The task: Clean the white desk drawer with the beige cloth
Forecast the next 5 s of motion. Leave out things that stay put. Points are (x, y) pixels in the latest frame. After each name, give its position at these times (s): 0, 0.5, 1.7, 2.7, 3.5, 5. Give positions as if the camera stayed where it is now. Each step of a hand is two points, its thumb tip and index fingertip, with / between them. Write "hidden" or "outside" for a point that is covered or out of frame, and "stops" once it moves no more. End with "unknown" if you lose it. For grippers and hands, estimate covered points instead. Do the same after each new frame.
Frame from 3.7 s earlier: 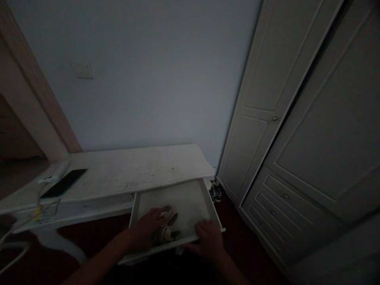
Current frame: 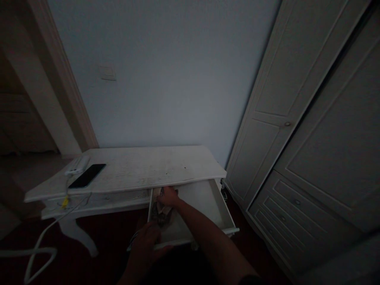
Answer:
beige patterned cloth: (163, 207) (165, 218) (205, 216) (180, 219) (194, 217) (163, 216)
right hand: (159, 198)/(162, 186) (158, 222)/(157, 205) (208, 221)/(197, 219) (178, 236)/(175, 227) (196, 234)/(189, 221) (158, 222)/(154, 209)

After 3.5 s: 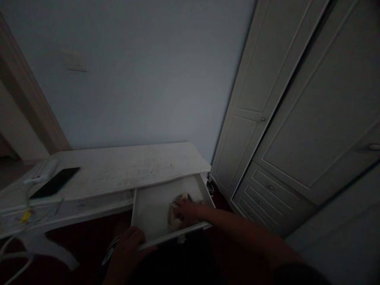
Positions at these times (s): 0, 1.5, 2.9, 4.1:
beige patterned cloth: (180, 212) (149, 215) (174, 198) (166, 210)
left hand: (154, 244)/(142, 245) (152, 244)/(145, 236) (153, 244)/(144, 242) (152, 242)/(144, 243)
right hand: (183, 228)/(176, 217) (143, 222)/(139, 209) (163, 192)/(165, 182) (157, 217)/(155, 204)

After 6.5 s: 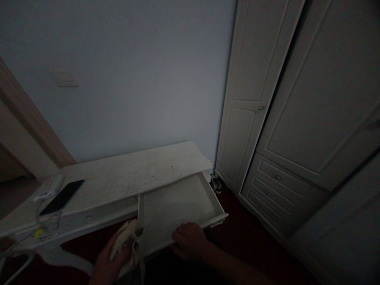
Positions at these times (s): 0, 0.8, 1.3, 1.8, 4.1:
beige patterned cloth: (129, 241) (194, 228) (210, 206) (206, 193) hidden
left hand: (129, 242)/(126, 231) (200, 223)/(200, 220) (214, 202)/(210, 198) (206, 176)/(203, 177) unknown
right hand: (173, 251)/(177, 241) (217, 221)/(226, 196) (215, 222)/(218, 206) (215, 222)/(216, 216) (211, 234)/(211, 229)

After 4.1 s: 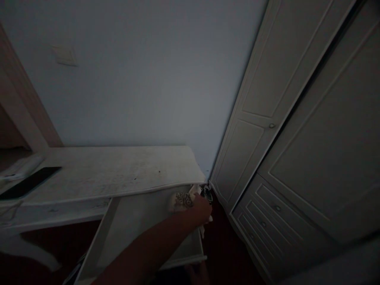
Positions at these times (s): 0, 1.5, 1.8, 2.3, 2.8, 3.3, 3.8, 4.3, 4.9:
beige patterned cloth: hidden (179, 206) (180, 232) (147, 236) (155, 206) (167, 219) (141, 220) (143, 242) (143, 215)
right hand: (185, 261)/(188, 252) (193, 251)/(195, 237) (194, 251)/(195, 240) (174, 260)/(176, 242) (168, 247)/(172, 243) (172, 245)/(173, 247) (172, 244)/(174, 248) stops

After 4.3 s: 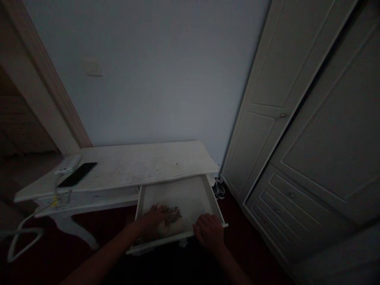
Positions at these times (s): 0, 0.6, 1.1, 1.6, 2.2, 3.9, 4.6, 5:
beige patterned cloth: (169, 222) (167, 200) (173, 216) (181, 213) (186, 193) (146, 235) (196, 225) (148, 235)
left hand: (158, 237)/(168, 223) (164, 209)/(167, 197) (165, 230)/(173, 219) (181, 215)/(186, 204) (153, 217)/(159, 205) (133, 223)/(137, 212) (139, 225)/(145, 215) (138, 226)/(144, 215)
right hand: (195, 223)/(198, 226) (197, 223)/(198, 228) (197, 223)/(198, 228) (184, 223)/(185, 203) (184, 203)/(184, 185) (146, 260)/(137, 234) (200, 245)/(190, 222) (146, 262)/(138, 236)

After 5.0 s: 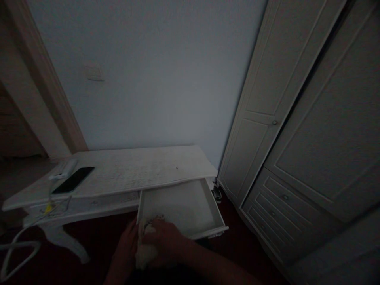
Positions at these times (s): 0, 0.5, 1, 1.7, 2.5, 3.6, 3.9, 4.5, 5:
beige patterned cloth: (148, 241) (210, 224) (166, 238) (190, 231) (190, 212) (180, 208) (163, 211) (182, 207) (184, 206)
white desk drawer: (178, 213) (178, 213) (178, 213) (179, 213) (178, 205) (179, 200) stops
left hand: (138, 233)/(143, 222) (137, 235)/(144, 222) (155, 246)/(164, 239) (163, 251)/(164, 246) (164, 230)/(164, 226) (164, 222)/(163, 221) (162, 221)/(158, 222) (165, 221)/(163, 220) (166, 222)/(164, 220)
right hand: (148, 270)/(139, 243) (216, 242)/(208, 225) (168, 270)/(161, 235) (195, 251)/(185, 229) (200, 229)/(191, 212) (183, 224)/(178, 207) (163, 226)/(157, 209) (182, 219)/(179, 207) (186, 218)/(184, 205)

